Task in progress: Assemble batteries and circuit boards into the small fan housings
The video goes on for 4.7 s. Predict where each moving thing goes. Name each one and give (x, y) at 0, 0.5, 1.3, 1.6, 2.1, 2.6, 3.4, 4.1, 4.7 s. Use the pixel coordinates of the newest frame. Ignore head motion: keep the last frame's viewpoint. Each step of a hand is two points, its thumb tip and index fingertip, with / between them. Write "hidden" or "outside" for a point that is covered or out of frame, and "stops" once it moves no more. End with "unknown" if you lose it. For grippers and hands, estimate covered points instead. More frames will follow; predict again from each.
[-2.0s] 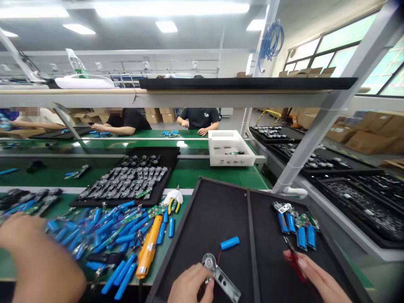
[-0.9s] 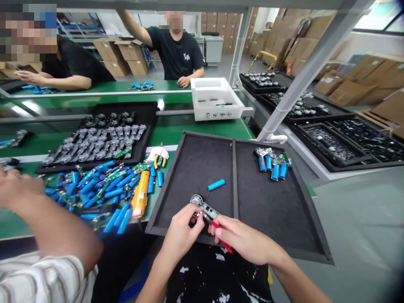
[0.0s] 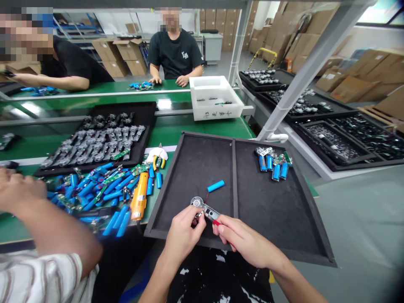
red-handled wire cutters: (217, 225) (218, 224) (215, 220) (215, 219) (255, 192) (254, 193) stops
small green circuit board: (198, 216) (198, 218) (199, 215) (198, 215) (182, 204) (183, 162) stops
circuit board with attached blue battery: hidden hidden hidden hidden hidden hidden (145, 160) (158, 192) (168, 200)
left hand: (203, 216)/(207, 216) (201, 216)/(204, 218) (200, 214)/(201, 220) (201, 213)/(202, 219) (183, 204)/(186, 200) (163, 166)/(165, 158) (141, 159)/(144, 158) (162, 195)/(156, 183) (175, 204)/(175, 201)
right hand: (220, 225)/(218, 238) (220, 223)/(218, 237) (217, 221)/(215, 234) (217, 219)/(215, 233) (253, 201)/(254, 194) (254, 201)/(256, 194) (253, 199)/(255, 194) (232, 212)/(228, 202) (209, 211)/(205, 210)

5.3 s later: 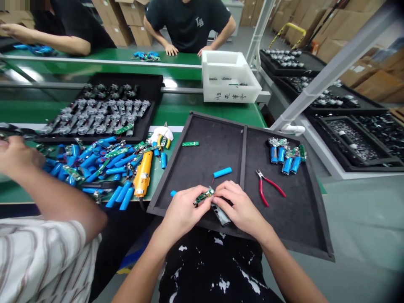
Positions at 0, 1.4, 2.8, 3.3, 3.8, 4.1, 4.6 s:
gray fan housing: (218, 212) (228, 220) hidden hidden hidden (207, 193) (207, 193)
circuit board with attached blue battery: (203, 198) (208, 204) (214, 207) (211, 199) (202, 192) (202, 191) (206, 194)
left hand: (209, 198)/(212, 198) (211, 207)/(218, 204) (213, 213)/(213, 213) (212, 206)/(215, 194) (198, 195)/(201, 192) (203, 183)/(205, 187) (207, 193)/(211, 193)
right hand: (215, 199)/(212, 201) (221, 205)/(221, 209) unknown

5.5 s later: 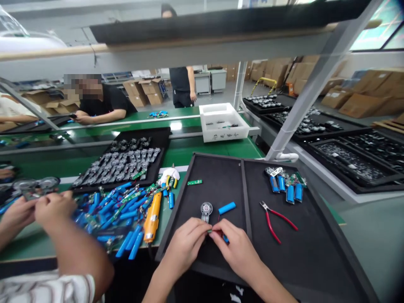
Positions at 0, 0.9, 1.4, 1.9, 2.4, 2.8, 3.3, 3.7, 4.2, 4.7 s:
gray fan housing: (206, 217) (206, 217) (206, 217) (206, 217) (206, 217) (206, 217) (206, 217) (206, 217) (213, 230) (207, 203)
circuit board with attached blue battery: (210, 231) (210, 222) (210, 223) (210, 222) (210, 222) (211, 222) (213, 224) (213, 222) (220, 217) (218, 207)
left hand: (205, 234)/(214, 229) (207, 225)/(211, 218) (208, 226)/(211, 219) (206, 224)/(209, 217) (207, 223)/(211, 217) (208, 225)/(212, 219) (210, 227)/(214, 222) (209, 222)/(213, 219) (203, 228)/(210, 207) (208, 208)/(208, 186)
right hand: (214, 234)/(212, 234) (214, 223)/(210, 223) (214, 222)/(210, 222) (215, 220)/(212, 221) (215, 222)/(211, 222) (216, 222)/(211, 224) (215, 223)/(216, 226) (213, 219)/(215, 222) (221, 220)/(212, 212) (223, 206)/(223, 206)

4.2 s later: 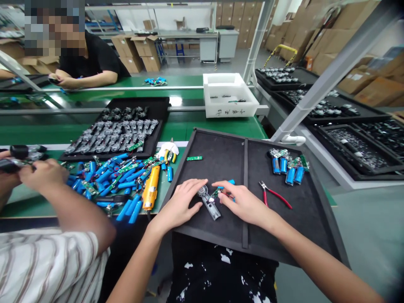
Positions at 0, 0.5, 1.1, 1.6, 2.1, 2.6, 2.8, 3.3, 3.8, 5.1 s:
gray fan housing: (210, 204) (204, 179) (226, 123) (223, 131) (225, 133) stops
circuit board with attached blue battery: (218, 192) (217, 183) (230, 128) (229, 135) (231, 138) stops
left hand: (200, 201)/(208, 182) (207, 183)/(209, 161) (224, 116)/(226, 115) (221, 121)/(229, 123) (221, 122)/(230, 125) stops
right hand: (219, 195)/(211, 187) (222, 182)/(222, 182) (231, 128)/(231, 134) (229, 136)/(229, 141) (229, 138)/(231, 145) (229, 139)/(230, 145) stops

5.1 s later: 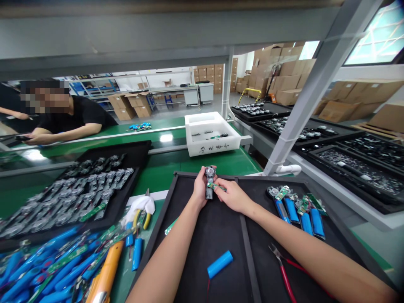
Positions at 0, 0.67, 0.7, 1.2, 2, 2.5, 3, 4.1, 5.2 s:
gray fan housing: (210, 183) (210, 184) (210, 184) (210, 184) (206, 180) (203, 192) (201, 208) (210, 205) (210, 205)
circuit board with attached blue battery: (217, 186) (217, 186) (217, 186) (217, 186) (217, 186) (214, 178) (211, 191) stops
left hand: (206, 165)/(217, 167) (206, 165)/(217, 167) (206, 165)/(217, 167) (207, 165)/(217, 167) (201, 164)/(211, 166) (207, 169)/(209, 174) (215, 184)/(215, 186) (213, 184)/(216, 182) (213, 185)/(214, 186)
right hand: (216, 188)/(218, 195) (216, 188)/(217, 194) (216, 188)/(217, 194) (215, 188)/(216, 195) (215, 191)/(215, 192) (221, 175)/(220, 182) (215, 185)/(216, 191) stops

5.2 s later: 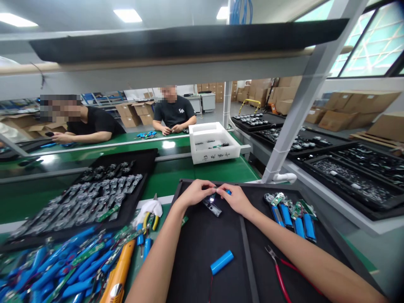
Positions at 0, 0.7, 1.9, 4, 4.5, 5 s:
circuit board with attached blue battery: (215, 194) (214, 193) (214, 193) (229, 196) stops
left hand: (216, 190)/(217, 191) (212, 197)/(216, 191) (212, 198)/(217, 190) (218, 193)/(216, 192) stops

